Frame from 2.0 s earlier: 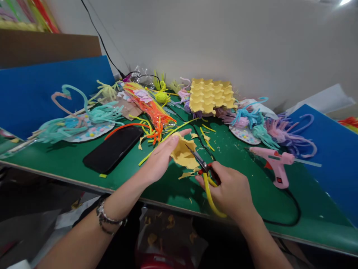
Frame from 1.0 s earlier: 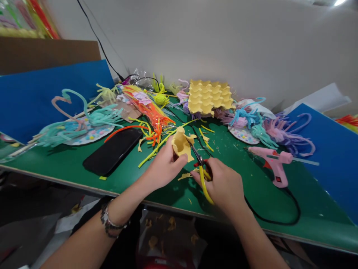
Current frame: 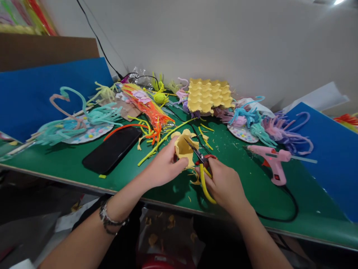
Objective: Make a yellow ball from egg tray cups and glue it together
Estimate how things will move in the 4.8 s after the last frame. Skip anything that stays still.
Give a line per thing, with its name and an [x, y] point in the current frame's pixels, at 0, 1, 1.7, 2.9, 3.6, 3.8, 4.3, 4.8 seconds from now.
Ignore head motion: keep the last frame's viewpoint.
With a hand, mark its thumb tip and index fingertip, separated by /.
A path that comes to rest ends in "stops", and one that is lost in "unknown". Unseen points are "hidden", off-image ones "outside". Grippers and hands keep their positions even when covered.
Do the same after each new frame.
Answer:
left hand: [188, 158]/[192, 147] [182, 159]/[186, 148] [187, 151]/[186, 143] [186, 155]/[188, 154] [189, 154]/[190, 149] [186, 154]/[191, 150] [182, 156]/[182, 159] [182, 160]/[184, 161]
right hand: [196, 164]/[205, 172] [194, 166]/[204, 176] [200, 169]/[211, 180] [199, 168]/[208, 179] [197, 167]/[206, 178] [199, 167]/[204, 172] [202, 170]/[206, 177] [198, 168]/[205, 173]

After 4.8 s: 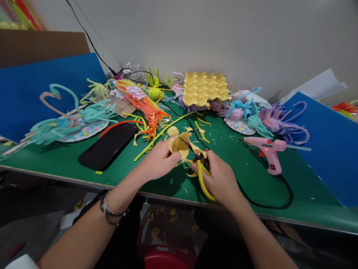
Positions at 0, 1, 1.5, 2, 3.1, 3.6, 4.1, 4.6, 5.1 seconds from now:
yellow egg tray cup: [180, 145] [181, 148] [177, 148] [180, 141] [183, 144] [183, 144] [183, 144] [186, 152] [183, 156]
left hand: [177, 153]/[179, 154] [186, 158]/[187, 155] [183, 160]/[182, 159] [183, 147]/[187, 146] [189, 153]/[188, 148] unknown
right hand: [193, 161]/[201, 165] [192, 163]/[198, 163] [193, 166]/[199, 169] [191, 158]/[198, 164] [192, 161]/[200, 167] [193, 161]/[203, 164] [191, 159]/[200, 167] [190, 162]/[202, 169] [187, 169]/[200, 170]

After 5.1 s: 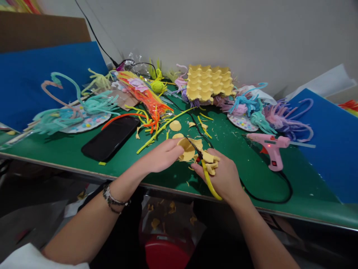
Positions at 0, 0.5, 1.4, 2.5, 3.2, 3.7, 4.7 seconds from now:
yellow egg tray cup: [187, 149] [185, 177] [140, 194] [183, 227] [199, 134] [200, 137] [199, 139]
scissors with yellow and red handles: [202, 161] [206, 186] [195, 212] [241, 144] [227, 150] [217, 154] [219, 153]
left hand: [183, 150]/[182, 153] [182, 178]/[188, 184] [143, 213]/[149, 192] [203, 258]/[190, 239] [201, 142]/[199, 132] [202, 152]/[203, 130] [201, 151]/[204, 130]
right hand: [190, 162]/[202, 164] [195, 186]/[208, 188] [180, 255]/[195, 221] [236, 165]/[252, 147] [213, 159]/[213, 157] [200, 166]/[211, 160] [202, 164]/[214, 160]

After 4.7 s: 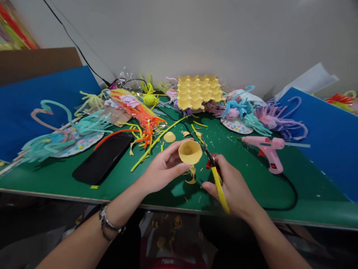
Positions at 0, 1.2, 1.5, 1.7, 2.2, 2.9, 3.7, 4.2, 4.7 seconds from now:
scissors with yellow and red handles: [213, 164] [214, 166] [211, 166] [212, 167] [216, 166] [208, 172] [209, 168] [208, 171] [208, 171]
left hand: [193, 165]/[195, 141] [186, 158]/[194, 138] [187, 162]/[196, 139] [187, 160]/[196, 139] [180, 151]/[191, 135] [181, 154]/[192, 139] [177, 147]/[188, 145] [183, 150]/[187, 150] [183, 151]/[186, 153]
right hand: [197, 178]/[210, 171] [195, 183]/[212, 170] [195, 179]/[211, 172] [195, 181]/[212, 175] [203, 177]/[217, 180] [195, 184]/[209, 180] [197, 183]/[207, 173] [195, 184]/[208, 178] [196, 182]/[212, 183]

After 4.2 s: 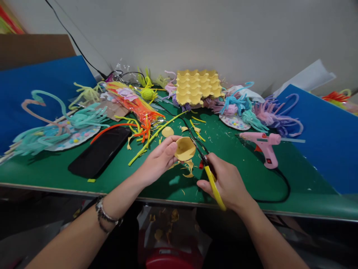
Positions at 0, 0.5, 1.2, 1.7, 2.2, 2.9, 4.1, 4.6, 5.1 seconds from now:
yellow egg tray cup: [185, 149] [185, 150] [182, 150] [181, 154] [177, 150] [176, 157] [180, 145] [176, 144] [181, 147]
scissors with yellow and red handles: [206, 164] [206, 165] [206, 163] [201, 165] [210, 160] [197, 169] [201, 161] [197, 163] [200, 162]
left hand: [182, 143]/[186, 144] [181, 144]/[184, 147] [181, 139]/[182, 149] [180, 139]/[180, 152] [176, 133]/[180, 152] [173, 134]/[182, 156] [190, 155]/[180, 138] [188, 151]/[178, 131] [189, 154]/[181, 129]
right hand: [193, 177]/[205, 172] [194, 175]/[210, 177] [192, 178]/[204, 170] [190, 177]/[205, 176] [197, 176]/[208, 169] [186, 185]/[202, 179] [187, 171]/[201, 170] [186, 173]/[197, 168] [188, 171]/[200, 170]

